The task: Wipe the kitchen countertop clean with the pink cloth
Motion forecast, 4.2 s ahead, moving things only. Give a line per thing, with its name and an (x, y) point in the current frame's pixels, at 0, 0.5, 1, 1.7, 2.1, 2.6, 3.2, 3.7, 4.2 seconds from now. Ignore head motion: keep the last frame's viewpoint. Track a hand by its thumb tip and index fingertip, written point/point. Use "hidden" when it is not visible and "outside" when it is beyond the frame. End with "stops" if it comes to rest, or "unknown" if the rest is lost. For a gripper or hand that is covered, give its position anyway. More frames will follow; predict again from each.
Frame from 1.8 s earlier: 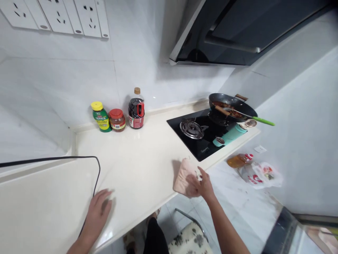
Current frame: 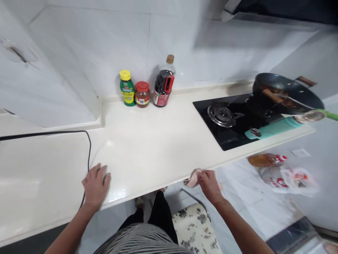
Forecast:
pink cloth: (196, 179) (213, 188) (171, 169) (128, 178) (188, 162) (214, 153) (216, 151) (194, 140) (203, 142)
left hand: (107, 174)/(106, 168) (109, 172)/(106, 167) (108, 172)/(106, 167) (106, 175)/(106, 166) (121, 169)/(118, 164) (180, 150)/(178, 147) (204, 141)/(202, 143) (184, 123)/(179, 126) (189, 126)/(183, 127)
right hand: (199, 181)/(194, 180) (221, 178)/(220, 172) (185, 176)/(177, 166) (123, 198)/(119, 193) (190, 171)/(185, 168) (220, 163)/(213, 159) (228, 163)/(222, 155) (198, 148)/(200, 149) (218, 138)/(213, 139)

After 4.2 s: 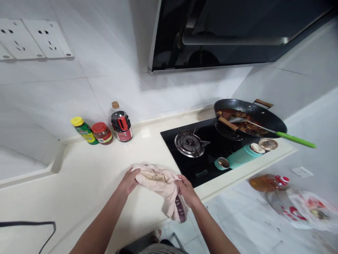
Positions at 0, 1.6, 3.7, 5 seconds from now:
pink cloth: (160, 186) (150, 191) (165, 190) (173, 190)
left hand: (143, 169)/(142, 168) (122, 180)/(116, 178) (128, 200)/(128, 192) (108, 180)/(103, 173)
right hand: (176, 179)/(174, 179) (182, 184)/(184, 179) (182, 175)/(181, 175) (166, 202)/(165, 188)

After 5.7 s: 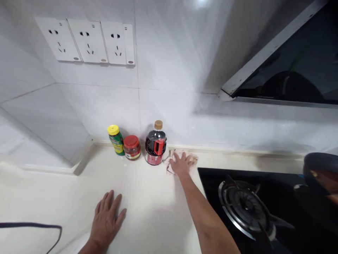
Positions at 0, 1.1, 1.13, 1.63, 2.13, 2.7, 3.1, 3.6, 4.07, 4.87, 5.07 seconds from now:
pink cloth: (181, 160) (206, 175) (204, 177) outside outside (194, 182) (190, 159) (176, 174) (149, 212) outside outside
right hand: (172, 159)/(175, 154) (194, 172)/(200, 167) (193, 175)/(199, 169) outside/(227, 243) outside/(217, 249) (187, 182)/(186, 175) (181, 158)/(185, 154) (168, 178)/(166, 171) (140, 228)/(141, 209) outside outside

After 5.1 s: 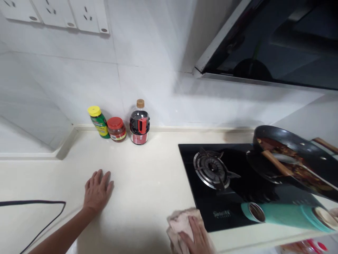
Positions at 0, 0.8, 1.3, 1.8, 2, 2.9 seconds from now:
pink cloth: (186, 229) (114, 160) (160, 158) (148, 166) (124, 166) (151, 186)
left hand: (110, 182)/(108, 173) (108, 185)/(105, 175) (109, 185)/(105, 175) (108, 184)/(107, 174) (102, 192)/(104, 180) (5, 229)/(7, 216)
right hand: (179, 243)/(177, 226) (101, 166)/(104, 157) (155, 161)/(155, 155) (139, 168)/(142, 160) (113, 166)/(117, 157) (144, 188)/(148, 179)

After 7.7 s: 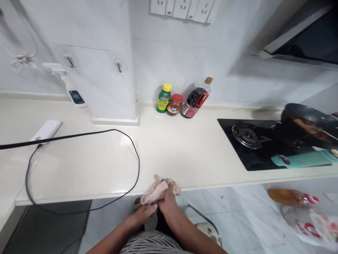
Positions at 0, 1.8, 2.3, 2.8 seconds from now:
pink cloth: hidden (57, 205) (135, 199) (58, 197)

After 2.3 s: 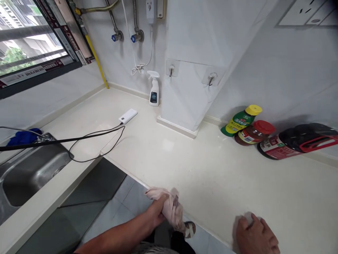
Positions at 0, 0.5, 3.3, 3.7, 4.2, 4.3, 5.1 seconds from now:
pink cloth: (168, 203) (121, 160) (174, 142) (200, 171) (189, 186) (186, 184) hidden
left hand: (170, 193)/(172, 196) (129, 166)/(119, 155) (182, 145)/(179, 135) (211, 184)/(214, 171) (178, 178)/(182, 167) (163, 159)/(165, 154) (161, 149)/(159, 144)

